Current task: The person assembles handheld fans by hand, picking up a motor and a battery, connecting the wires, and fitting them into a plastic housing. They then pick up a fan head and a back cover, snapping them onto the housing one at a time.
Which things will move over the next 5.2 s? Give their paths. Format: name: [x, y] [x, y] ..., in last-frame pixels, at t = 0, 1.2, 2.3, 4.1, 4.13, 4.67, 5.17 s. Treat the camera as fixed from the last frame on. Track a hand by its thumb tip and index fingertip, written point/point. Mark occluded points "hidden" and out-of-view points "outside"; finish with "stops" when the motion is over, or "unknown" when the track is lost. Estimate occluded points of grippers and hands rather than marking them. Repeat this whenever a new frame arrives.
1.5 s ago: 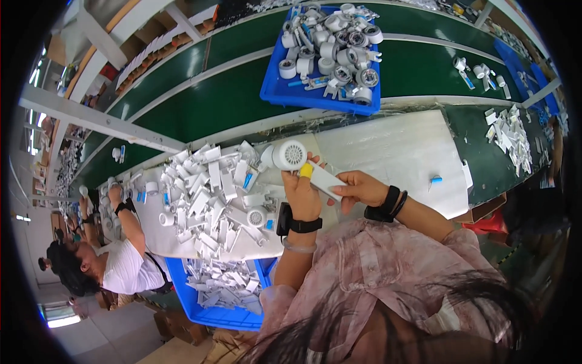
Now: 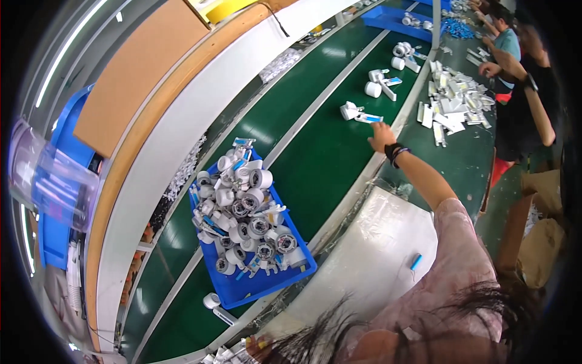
white fan with blue battery: [359, 114] [350, 292] [323, 331] [341, 340] [342, 340] [304, 336] [224, 309]
left hand: [247, 339]/[244, 330] [357, 285]/[361, 282] [326, 331]/[325, 321] [345, 337]/[341, 324] [344, 337]/[341, 324] [284, 334]/[291, 321] [213, 307]/[214, 300]
right hand: [369, 140]/[373, 125] [380, 286]/[371, 274] [350, 325]/[352, 327] [354, 332]/[350, 335] [355, 332]/[350, 335] [352, 308]/[346, 305] [366, 183]/[364, 170]

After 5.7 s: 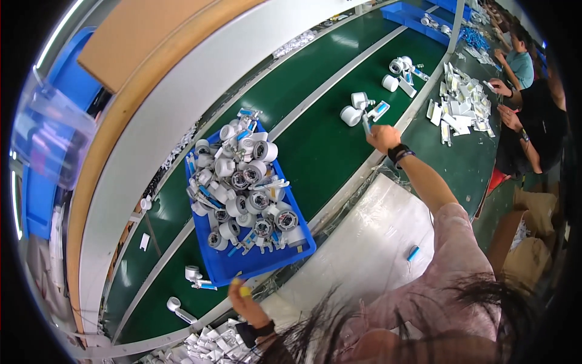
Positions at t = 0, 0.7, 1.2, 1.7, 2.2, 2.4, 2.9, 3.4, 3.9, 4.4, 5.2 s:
white fan with blue battery: [358, 119] [337, 302] [334, 353] [318, 330] [329, 341] [335, 341] [332, 339] [334, 335] [333, 336] [335, 331] [219, 311]
left hand: [243, 289]/[236, 281] [346, 281]/[351, 280] [341, 342]/[344, 338] [317, 312]/[319, 305] [326, 321]/[323, 307] [335, 327]/[330, 308] [341, 332]/[332, 314] [342, 330]/[334, 314] [344, 334]/[335, 316] [342, 326]/[338, 313] [204, 314]/[213, 307]
right hand: [369, 135]/[375, 136] [370, 283]/[364, 273] [359, 335]/[352, 332] [338, 314]/[342, 309] [342, 324]/[339, 323] [350, 323]/[350, 324] [348, 324]/[346, 326] [349, 323]/[347, 325] [348, 324]/[345, 327] [348, 327]/[344, 329] [353, 282]/[348, 280]

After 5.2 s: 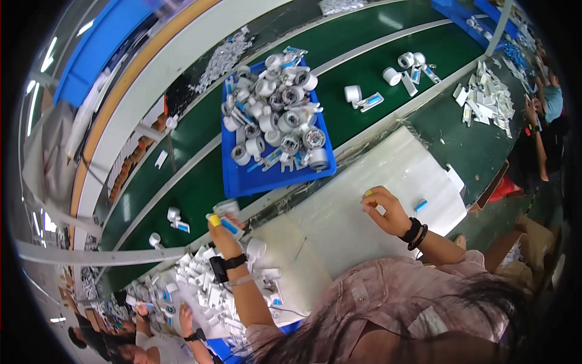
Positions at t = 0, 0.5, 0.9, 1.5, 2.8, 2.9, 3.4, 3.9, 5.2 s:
white fan with blue battery: [227, 217] [198, 200] stops
white fan with blue battery: [362, 97] [355, 98] [355, 134] [363, 254] [337, 261] [338, 261] [345, 260] [346, 258] [302, 249]
left hand: [212, 217]/[223, 213] [224, 222]/[212, 218] [312, 229]/[308, 216] [362, 245]/[364, 234] [341, 258]/[339, 238] [342, 261]/[341, 241] [345, 265]/[349, 247] [346, 265]/[349, 247] [280, 250]/[287, 238]
right hand: [368, 209]/[365, 203] [365, 115]/[360, 106] [360, 130]/[363, 135] [375, 231]/[371, 232] [360, 251]/[358, 250] [358, 255]/[356, 255] [359, 251]/[356, 255] [356, 256]/[354, 254] [360, 232]/[358, 221]

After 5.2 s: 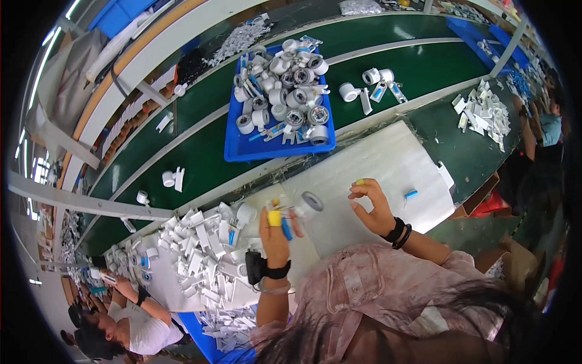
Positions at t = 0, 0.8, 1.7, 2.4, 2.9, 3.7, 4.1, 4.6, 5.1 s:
white fan with blue battery: [296, 214] [164, 198] stops
white fan with blue battery: [356, 96] [350, 92] [338, 229] [331, 244] [311, 237] [311, 239] [316, 243] stops
left hand: [274, 210]/[282, 201] [226, 192]/[217, 184] [343, 226]/[338, 188] [335, 237]/[338, 236] [312, 234]/[314, 219] [325, 230]/[323, 209] [330, 234]/[329, 215] [330, 238]/[332, 218] [330, 242]/[332, 219]
right hand: [353, 203]/[353, 190] [362, 105]/[363, 102] [333, 220]/[338, 214] [346, 214]/[333, 224] [343, 234]/[342, 237] [342, 224]/[342, 223] stops

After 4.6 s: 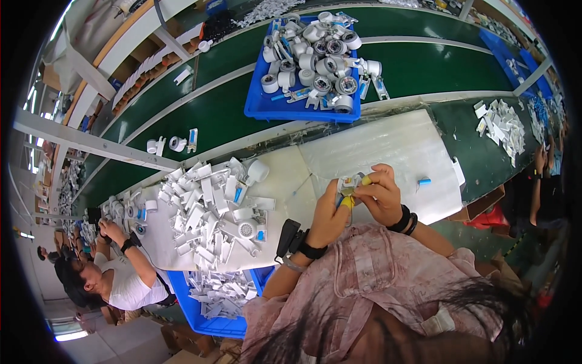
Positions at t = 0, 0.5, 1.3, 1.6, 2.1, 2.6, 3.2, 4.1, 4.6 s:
white fan with blue battery: [349, 188] [346, 187] [341, 186] [346, 186] [344, 185] [316, 162] [231, 120] [201, 133] [201, 133]
white fan with blue battery: [377, 77] [377, 77] [377, 77] [377, 77] [377, 77] [377, 77] [377, 78] [353, 196] [346, 195]
left hand: [344, 204]/[349, 184] [343, 208]/[349, 185] [345, 198]/[347, 187] [349, 201]/[351, 188] [347, 201]/[350, 192] [291, 174]/[295, 166] [236, 149]/[227, 138] [351, 198]/[354, 184] [342, 201]/[348, 193]
right hand: [358, 195]/[358, 192] [357, 195]/[357, 192] [357, 196]/[354, 193] [357, 198]/[358, 194] [355, 200]/[356, 198] [361, 157]/[360, 150] [381, 87]/[379, 85] [370, 192]/[364, 199] [363, 201]/[367, 195]

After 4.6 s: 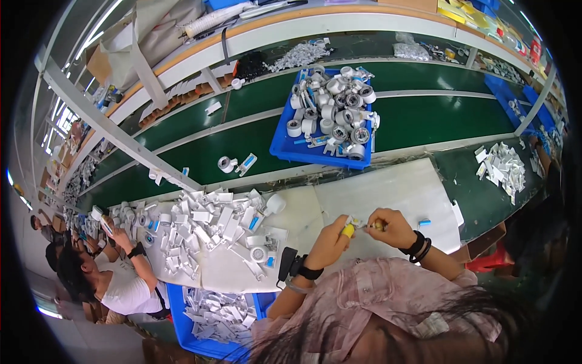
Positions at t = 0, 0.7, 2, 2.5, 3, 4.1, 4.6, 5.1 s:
white fan with blue battery: [353, 226] [350, 218] [355, 220] [351, 218] [274, 182] [244, 163] stops
white fan with blue battery: [375, 124] [375, 124] [375, 124] [375, 124] [375, 124] [366, 228] [356, 238] [338, 235]
left hand: [349, 233]/[354, 226] [349, 233]/[350, 217] [354, 227]/[356, 224] [347, 224]/[350, 223] [260, 177]/[265, 176] [360, 217]/[357, 195] [354, 242]/[350, 228] [341, 235]/[345, 224]
right hand: [367, 234]/[371, 230] [361, 228]/[362, 223] [362, 228]/[362, 223] [357, 227]/[358, 221] [385, 156]/[382, 147] [377, 215]/[377, 210] [363, 240]/[365, 234] [364, 240]/[361, 234]

